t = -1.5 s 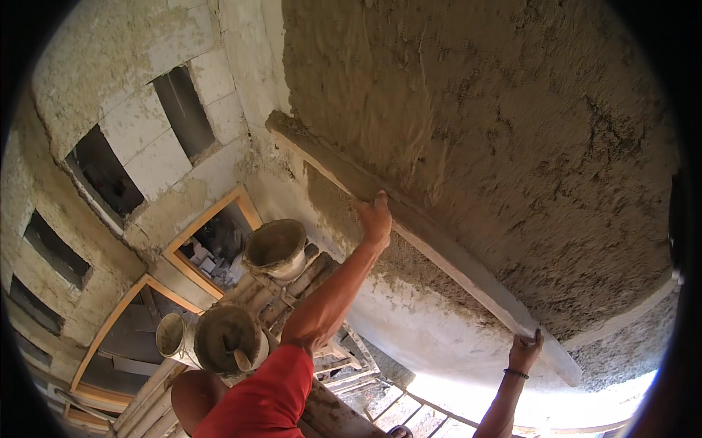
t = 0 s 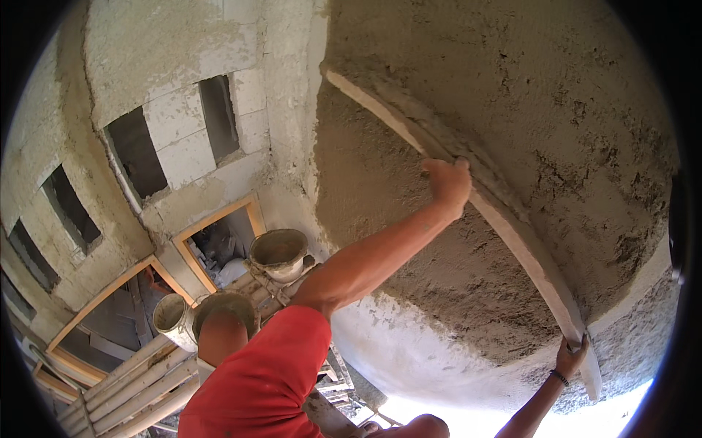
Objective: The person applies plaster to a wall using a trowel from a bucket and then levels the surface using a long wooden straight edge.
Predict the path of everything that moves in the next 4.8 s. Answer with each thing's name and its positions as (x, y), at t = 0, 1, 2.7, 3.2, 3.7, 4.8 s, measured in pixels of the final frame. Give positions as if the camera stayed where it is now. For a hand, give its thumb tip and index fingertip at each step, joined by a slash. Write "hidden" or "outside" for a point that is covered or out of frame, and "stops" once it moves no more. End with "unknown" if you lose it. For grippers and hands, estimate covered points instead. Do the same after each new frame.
long wooden straight edge: (505, 219) (397, 190) (321, 123) (407, 110) (441, 245) (433, 311)
left hand: (462, 164)/(443, 164) (320, 207)/(331, 209) (281, 216)/(285, 215) (292, 231)/(304, 246) (332, 217)/(344, 225) (379, 265)/(371, 266)
right hand: (566, 336)/(583, 332) (602, 131)/(606, 101) unknown

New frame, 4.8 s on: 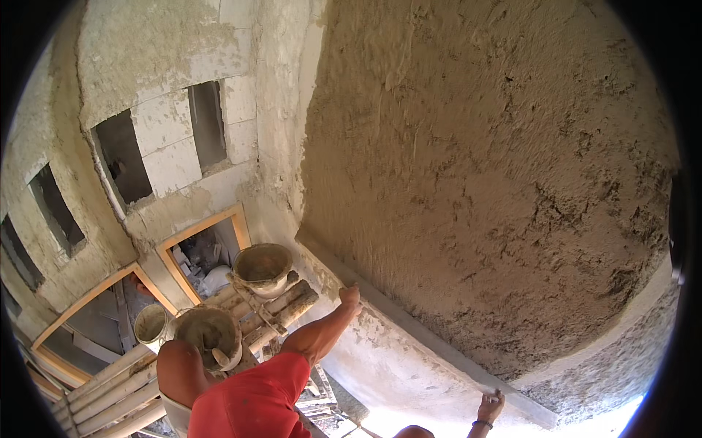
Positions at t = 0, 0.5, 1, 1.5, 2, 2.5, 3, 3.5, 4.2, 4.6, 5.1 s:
long wooden straight edge: (417, 333) (425, 266) (423, 234) (424, 233) (413, 269) (426, 205) (432, 243) (449, 172) (455, 169) (476, 107) (458, 172)
left hand: (363, 284)/(354, 284) (349, 182)/(340, 184) (339, 143)/(325, 151) (340, 145)/(326, 154) (353, 197)/(339, 200) (334, 113)/(317, 121) (364, 162)/(348, 168) (318, 70)/(305, 77) (358, 73)/(341, 87) (333, 17)/(321, 28) (356, 82)/(339, 94)
right hand: (503, 395)/(502, 391) (495, 361)/(510, 357) (510, 349)/(506, 346) (514, 353)/(534, 353) (506, 376)/(515, 362) (527, 335)/(538, 315) (528, 366)/(538, 351) (549, 295)/(559, 268) (565, 327)/(580, 306) (590, 252)/(600, 214) (570, 325)/(582, 299)

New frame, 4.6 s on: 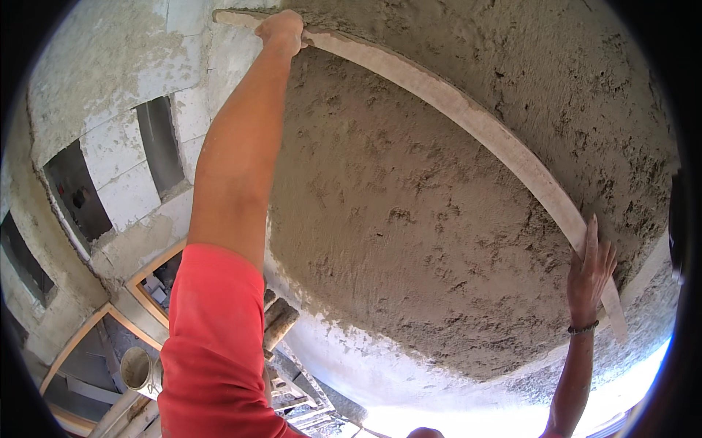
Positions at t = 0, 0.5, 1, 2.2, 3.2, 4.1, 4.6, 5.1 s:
long wooden straight edge: (466, 113) (447, 183) (427, 268) (287, 10) hidden hidden hidden (522, 251)
left hand: (298, 17)/(284, 30) (326, 89)/(307, 103) (300, 187)/(288, 202) (207, 299)/(208, 315) (177, 182)/(231, 224) outside/(312, 43) (253, 8)/(338, 82) (270, 78)/(318, 137)
right hand: (585, 253)/(596, 218) (567, 318)/(578, 294) (576, 361)/(582, 335) (229, 63)/(235, 66) unknown

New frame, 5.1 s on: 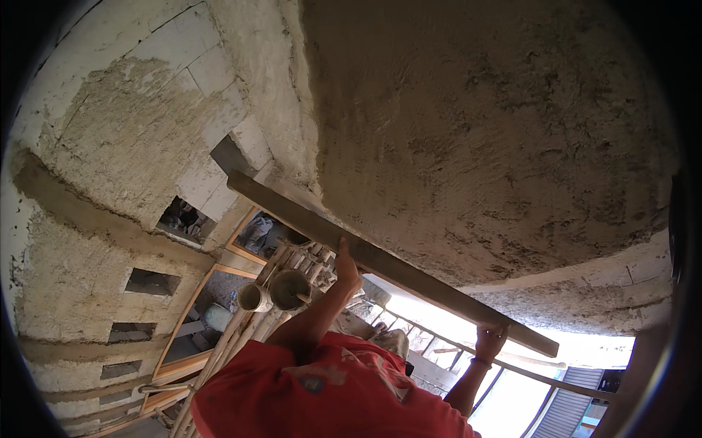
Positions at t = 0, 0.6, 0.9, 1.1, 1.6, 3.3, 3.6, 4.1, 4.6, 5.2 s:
long wooden straight edge: (400, 274) (411, 219) (420, 216) (417, 191) (415, 162) (438, 193) (440, 134) (475, 76) (442, 138) (409, 248)
left hand: (342, 239)/(355, 238) (362, 190)/(373, 193) (368, 179)/(374, 179) (359, 151)/(365, 153) (346, 110)/(350, 120) (392, 150)/(391, 153) (368, 72)/(374, 85) outside (354, 72)/(362, 80) (358, 211)/(368, 215)
right hand: (487, 326)/(502, 322) (477, 278)/(494, 274) (484, 272)/(501, 268) (490, 260)/(500, 255) (500, 246)/(501, 241) (510, 268)/(527, 264) (528, 237)/(530, 232) (580, 189)/(569, 179) (525, 227)/(537, 222) (479, 309)/(491, 308)

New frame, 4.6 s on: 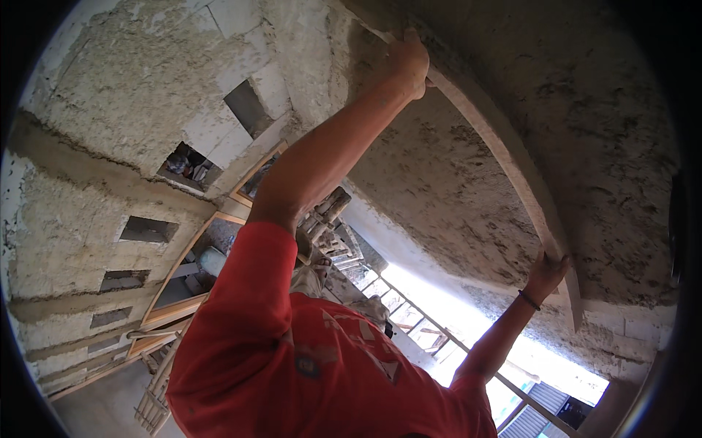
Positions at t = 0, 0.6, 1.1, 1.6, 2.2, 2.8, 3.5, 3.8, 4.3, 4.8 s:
long wooden straight edge: (494, 131) (426, 234) (400, 271) (418, 265) (419, 243) (412, 227) (402, 207) (405, 207) (409, 208) (408, 202)
left hand: (410, 32)/(415, 43) (380, 184)/(390, 189) (373, 240)/(380, 245) (394, 240)/(399, 243) (392, 215)/(394, 218) (381, 196)/(384, 196) (368, 172)/(375, 172) (370, 174)/(376, 177) (375, 175)/(377, 171) (366, 161)/(372, 167)
right hand: (549, 247)/(561, 245) (480, 311)/(491, 312) (443, 326)/(454, 324) (455, 309)/(459, 307) (452, 284)/(462, 281) (447, 272)/(457, 271) (445, 255)/(455, 254) (441, 257)/(455, 258) (448, 258)/(460, 259) (444, 251)/(456, 251)

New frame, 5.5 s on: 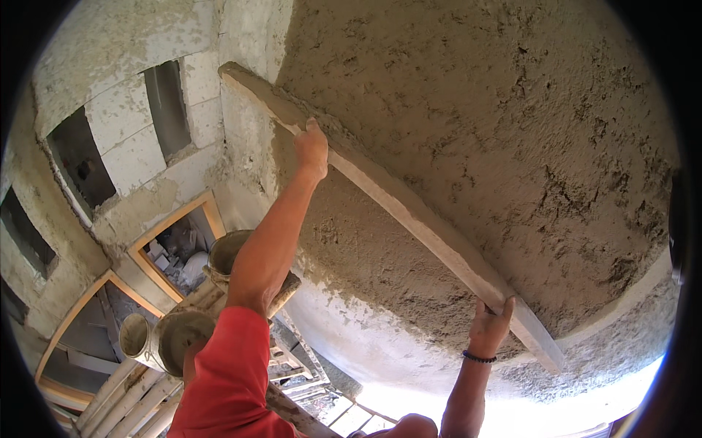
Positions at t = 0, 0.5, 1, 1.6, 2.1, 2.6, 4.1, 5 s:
long wooden straight edge: (408, 210) (421, 255) (430, 160) (436, 209) (494, 107) (532, 103) (193, 149) (187, 199)
left hand: (313, 123)/(324, 138) (357, 190)/(359, 201) (322, 51)/(316, 63) (364, 124)/(362, 136) outside outside (200, 214)/(215, 226) (174, 81)/(133, 72)
right hand: (506, 298)/(505, 293) (491, 344)/(509, 339) (522, 278)/(522, 271) (519, 323)/(526, 319) (585, 257)/(576, 243) (607, 234)/(600, 225) (303, 42)/(368, 30) (229, 295)/(230, 277)

